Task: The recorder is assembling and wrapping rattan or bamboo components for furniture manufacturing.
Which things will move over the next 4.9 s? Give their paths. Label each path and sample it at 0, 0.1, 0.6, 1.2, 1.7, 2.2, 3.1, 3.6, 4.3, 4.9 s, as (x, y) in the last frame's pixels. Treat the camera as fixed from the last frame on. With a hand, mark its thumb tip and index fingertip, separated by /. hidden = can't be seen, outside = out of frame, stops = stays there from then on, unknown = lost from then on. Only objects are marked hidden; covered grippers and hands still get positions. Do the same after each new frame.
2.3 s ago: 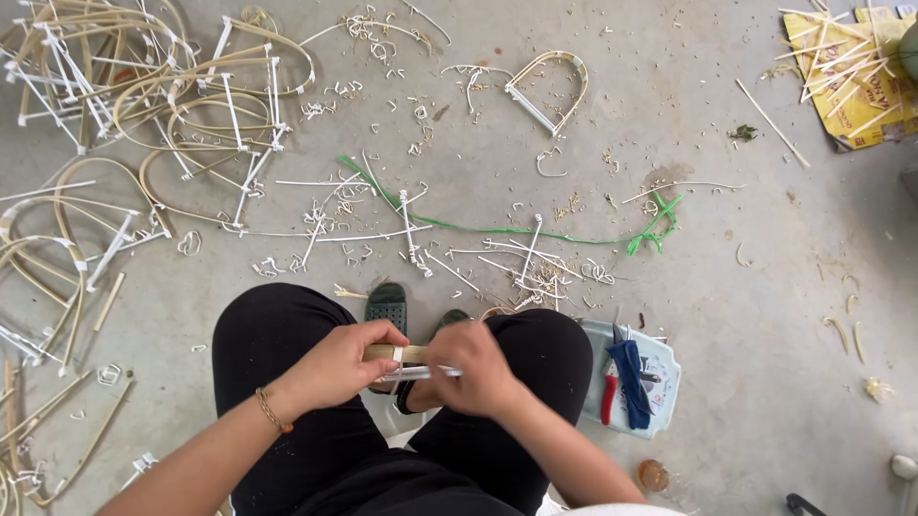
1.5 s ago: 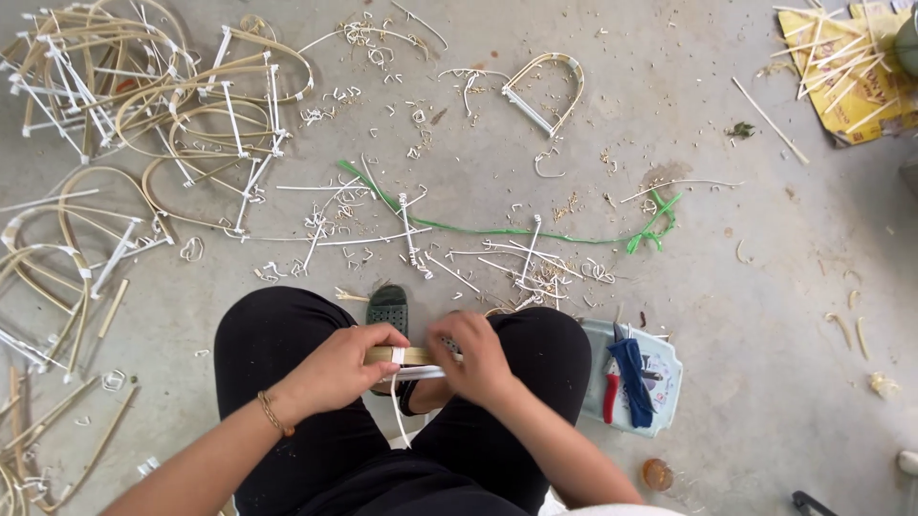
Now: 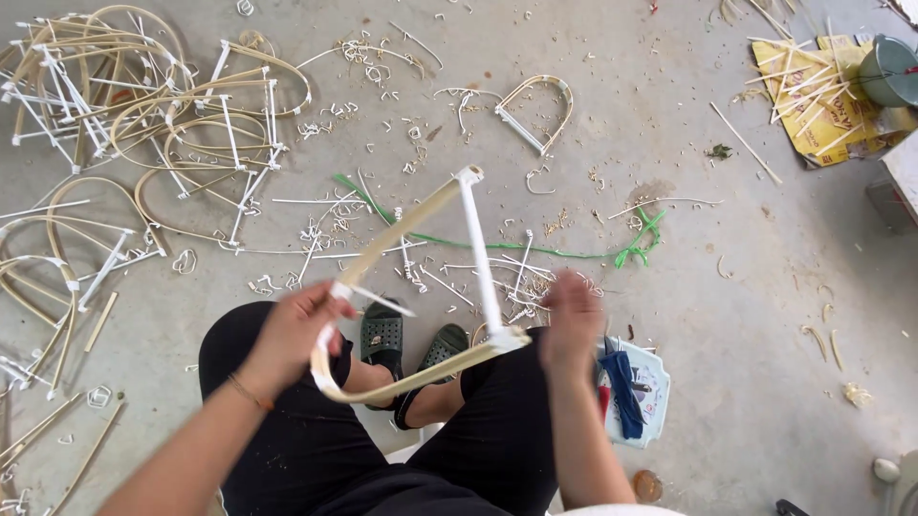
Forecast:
D-shaped rattan frame with white wrapping: (416, 294) (423, 311) (449, 322) (455, 311) (497, 324) (500, 324) (496, 316) (504, 314) (507, 306) (509, 308)
left hand: (336, 301)/(348, 292) (371, 320)/(386, 313) (398, 343)/(415, 339) (402, 339)/(419, 336) (411, 337)/(425, 333) (413, 338)/(428, 328) (399, 319)/(418, 343) (403, 316)/(420, 341) (406, 312)/(423, 337) (406, 310)/(422, 330)
right hand: (563, 282)/(557, 275) (481, 312)/(475, 299) (426, 343)/(419, 344) (424, 355)/(417, 347) (427, 326)/(432, 320) (426, 317)/(430, 310) (415, 325)/(409, 315) (421, 315)/(423, 308) (423, 311)/(424, 302) (416, 319)/(417, 308)

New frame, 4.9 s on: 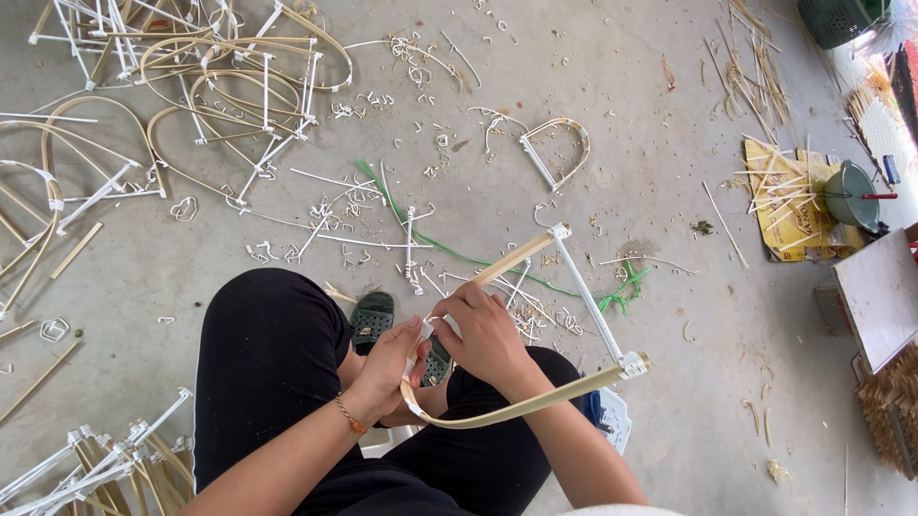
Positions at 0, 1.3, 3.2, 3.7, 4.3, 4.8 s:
D-shaped rattan frame with white wrapping: (521, 333) (517, 339) hidden (356, 263) (400, 244) (420, 256)
green-handled scissors: hidden hidden hidden (506, 386) (488, 398) (514, 408)
right hand: (434, 327)/(436, 316) (437, 350)/(436, 342) unknown

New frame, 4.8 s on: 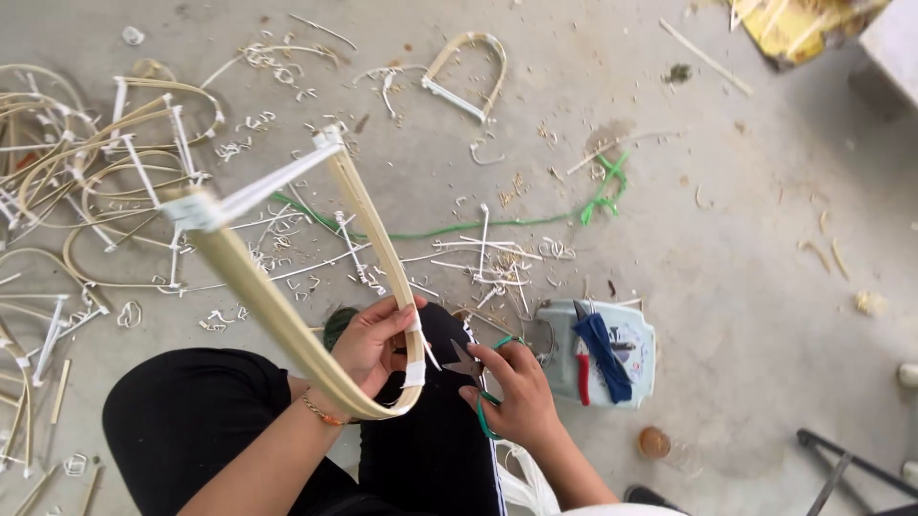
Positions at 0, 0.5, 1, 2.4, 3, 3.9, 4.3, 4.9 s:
D-shaped rattan frame with white wrapping: (308, 272) (372, 276) (397, 250) (379, 376) (422, 312) outside outside hidden
green-handled scissors: (480, 376) (460, 384) (517, 349) hidden hidden hidden hidden hidden
left hand: (407, 309)/(421, 305) (414, 323)/(427, 315) (383, 304)/(390, 288) (291, 304)/(306, 301) (360, 345)/(370, 325) outside outside (193, 274)/(185, 273)
right hand: (463, 390)/(469, 345) (445, 386)/(450, 355) (502, 343)/(516, 319) (426, 439)/(429, 356) (485, 337)/(488, 283) (473, 306)/(463, 277) (457, 301)/(447, 267) unknown

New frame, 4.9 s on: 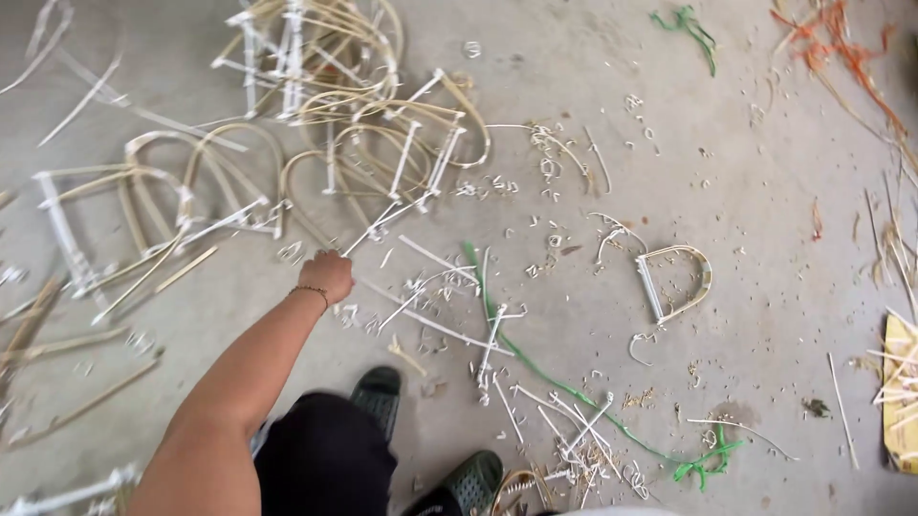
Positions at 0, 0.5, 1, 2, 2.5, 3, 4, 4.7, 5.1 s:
double rattan arch frame with white bindings: hidden hidden (465, 285) outside outside outside outside outside outside
left hand: (355, 286)/(345, 276) (387, 195)/(377, 165) (467, 302)/(461, 304) outside outside (556, 493)/(569, 457) outside outside outside

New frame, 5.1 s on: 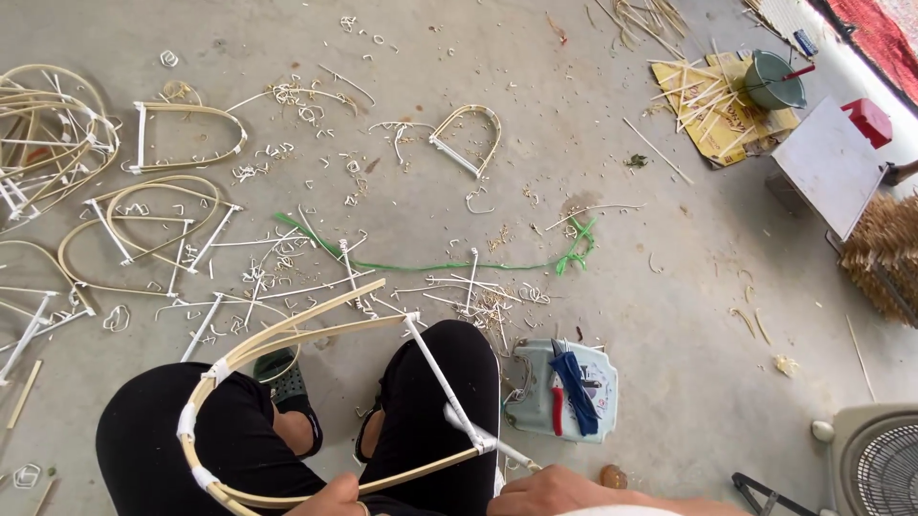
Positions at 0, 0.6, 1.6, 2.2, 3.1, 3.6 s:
double rattan arch frame with white bindings: (323, 409) (271, 409) (376, 294) (317, 435) (297, 493) (318, 490)
white wrapped crossbar: (491, 439) (516, 374) hidden (485, 263) stops
left hand: (365, 503)/(356, 503) (334, 449)/(349, 425) (208, 240)/(292, 239) (381, 515)/(365, 506) (323, 432)/(319, 398) (345, 422)/(336, 395)
right hand: outside (576, 419)/(585, 415) (512, 294)/(507, 273) (428, 330)/(410, 327) (379, 391)/(367, 392) (413, 387)/(405, 391)

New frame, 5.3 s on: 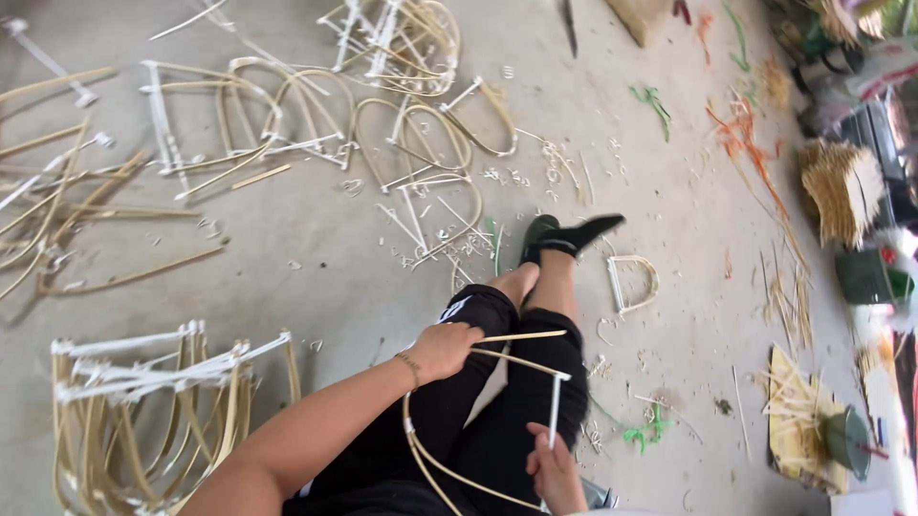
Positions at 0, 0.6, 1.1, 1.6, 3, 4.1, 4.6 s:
double rattan arch frame with white bindings: (480, 423) (467, 387) (292, 201) (296, 211) stops
small rattan arch with white crossbar: (442, 215) (442, 215) (442, 215) (442, 215) (495, 348) (460, 350) (457, 352)
large rattan arch with white crossbar: (430, 146) (430, 146) (430, 146) (424, 122) (594, 348) (534, 301) (532, 303)
left hand: (465, 352)/(474, 342) (440, 335)/(426, 337) (306, 195)/(287, 169) (383, 198)/(375, 172) (450, 373)/(443, 359) (421, 352)/(413, 325) (412, 353)/(411, 328)
right hand: (546, 434)/(535, 426) (519, 440)/(511, 429) unknown

